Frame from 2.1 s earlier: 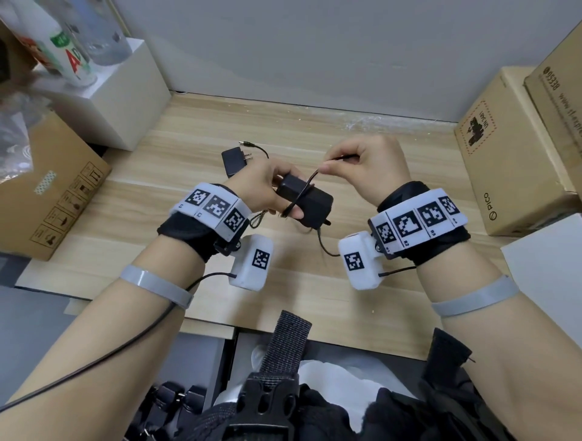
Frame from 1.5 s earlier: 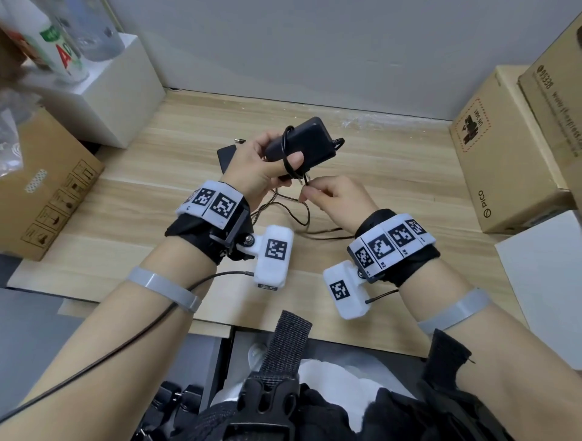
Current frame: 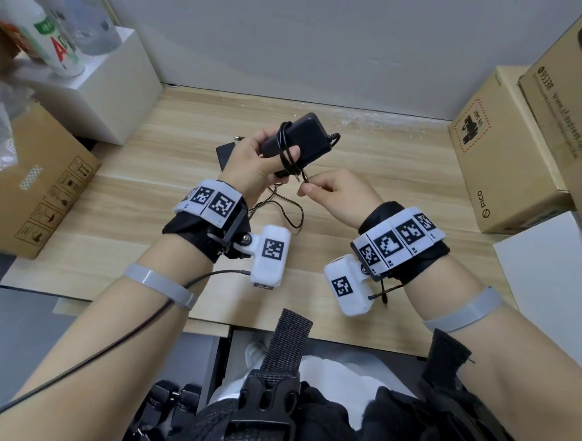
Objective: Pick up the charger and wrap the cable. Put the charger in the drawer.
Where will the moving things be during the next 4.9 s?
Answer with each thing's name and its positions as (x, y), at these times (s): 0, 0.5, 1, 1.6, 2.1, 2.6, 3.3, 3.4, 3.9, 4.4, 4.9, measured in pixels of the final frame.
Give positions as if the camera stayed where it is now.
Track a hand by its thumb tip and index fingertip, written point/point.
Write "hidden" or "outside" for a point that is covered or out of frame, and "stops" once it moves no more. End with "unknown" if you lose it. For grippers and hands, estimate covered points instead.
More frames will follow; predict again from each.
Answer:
black charger with cable: (296, 145) (303, 196) (299, 142) (292, 154) (301, 154) (304, 158) (306, 178) (305, 180) (313, 189) (320, 197) (294, 196)
left hand: (298, 153)/(291, 139) (302, 209)/(305, 184) (304, 152)/(294, 136) (296, 163)/(286, 147) (309, 162)/(302, 129) (304, 175)/(304, 133) (307, 191)/(322, 149) (306, 192)/(318, 159) (311, 197)/(313, 176) (305, 207)/(310, 180) (295, 184)/(278, 174)
right hand: (301, 184)/(298, 196) (301, 169)/(303, 168) (316, 181)/(307, 192) (298, 183)/(295, 184) (307, 156)/(317, 158) (314, 154)/(312, 158) (298, 171)/(310, 159) (295, 178)/(306, 163) (306, 155)/(313, 155) (325, 150)/(327, 158) (314, 177)/(305, 180)

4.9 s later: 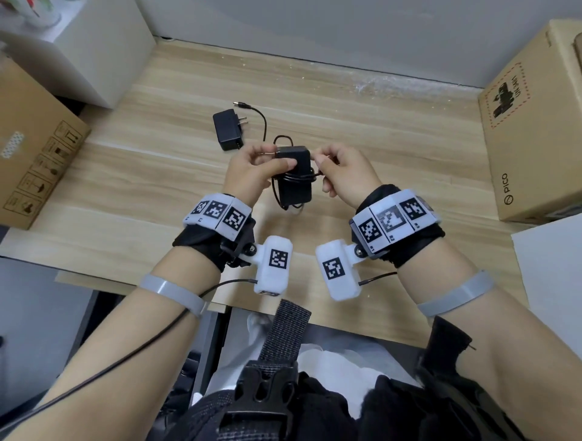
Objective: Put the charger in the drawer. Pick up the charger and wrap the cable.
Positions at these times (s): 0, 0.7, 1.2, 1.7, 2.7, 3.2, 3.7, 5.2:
black charger with cable: (294, 175) (152, 282) (97, 355) (130, 322) hidden hidden hidden hidden
black charger with cable: (228, 129) (228, 129) (228, 129) (228, 129) (228, 129) (228, 129) (235, 123) (260, 91)
left hand: (295, 162)/(277, 150) (129, 263)/(137, 257) (64, 410)/(41, 424) (84, 418)/outside (80, 300)/(78, 293) (214, 160)/(210, 150) (225, 127)/(219, 124) (270, 96)/(259, 90)
right hand: (317, 154)/(307, 157) (148, 279)/(162, 272) (97, 351)/(111, 344) (133, 316)/(138, 324) (101, 285)/(96, 291) (239, 147)/(233, 137) (237, 147)/(238, 128) (276, 135)/(268, 152)

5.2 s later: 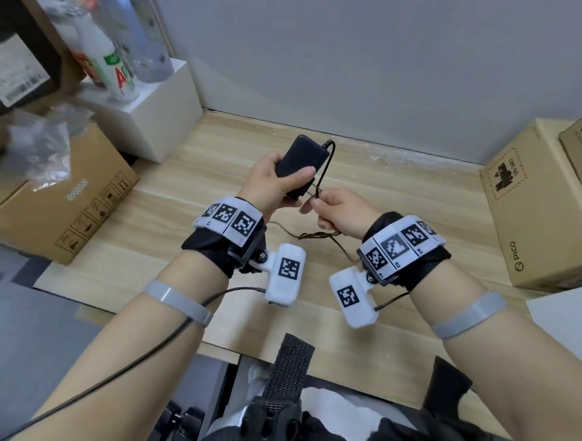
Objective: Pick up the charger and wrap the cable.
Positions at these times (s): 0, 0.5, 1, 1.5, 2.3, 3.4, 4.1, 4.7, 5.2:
black charger with cable: (301, 165) (292, 169) (306, 207) (301, 153) (302, 202) (305, 156) (309, 208) (312, 187) (310, 164)
left hand: (310, 169)/(300, 163) (301, 183)/(284, 163) (309, 228)/(307, 193) (318, 160)/(308, 157) (300, 220)/(294, 192) (306, 154)/(312, 160) (308, 221)/(300, 197) (315, 196)/(319, 177) (319, 174)/(300, 160)
right hand: (310, 198)/(303, 212) (296, 206)/(286, 211) (318, 182)/(323, 184) (310, 205)/(310, 217) (314, 155)/(335, 181) (322, 219)/(309, 212) (306, 183)/(328, 189) (341, 177)/(354, 195) (312, 201)/(344, 219)

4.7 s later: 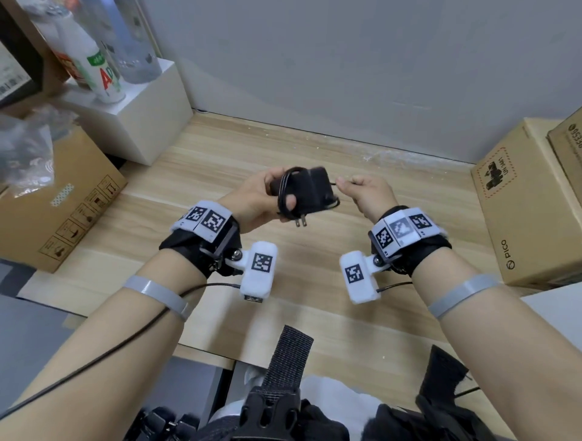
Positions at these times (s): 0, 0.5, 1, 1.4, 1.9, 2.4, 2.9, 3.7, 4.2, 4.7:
black charger with cable: (305, 190) (302, 167) (309, 200) (312, 188) (300, 168) (296, 175) (300, 176) (308, 183) (309, 187) (306, 193)
left hand: (307, 200)/(311, 180) (311, 177)/(291, 162) (312, 216)/(303, 185) (325, 198)/(316, 180) (309, 176)/(288, 162) (306, 181)/(287, 167) (299, 188)/(304, 156) (309, 193)/(292, 168) (318, 190)/(302, 172) (315, 197)/(305, 177)
right hand: (333, 178)/(347, 197) (305, 204)/(337, 222) (306, 197)/(323, 205) (330, 180)/(326, 194) (305, 208)/(302, 218) (311, 196)/(307, 186) (320, 172)/(319, 166) (315, 179)/(310, 183) (318, 175)/(318, 178) (307, 183)/(315, 182)

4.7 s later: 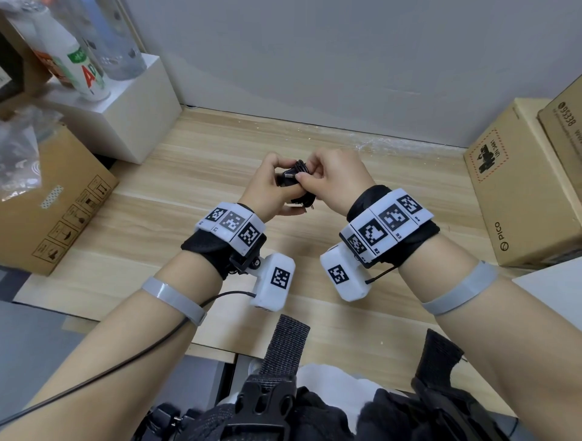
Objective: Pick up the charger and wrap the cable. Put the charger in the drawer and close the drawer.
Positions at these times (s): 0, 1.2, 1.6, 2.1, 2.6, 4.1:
black charger with cable: (296, 183) (312, 204) (304, 203) (255, 252) (175, 339) (144, 389)
left hand: (306, 187)/(295, 167) (308, 197)/(312, 194) (293, 182)/(296, 185) (266, 258)/(252, 233) (175, 336)/(166, 326) outside
right hand: (297, 173)/(305, 172) (301, 161)/(305, 156) (301, 158)/(308, 157) (263, 206)/(269, 209) (180, 307)/(177, 310) (136, 390)/(145, 380)

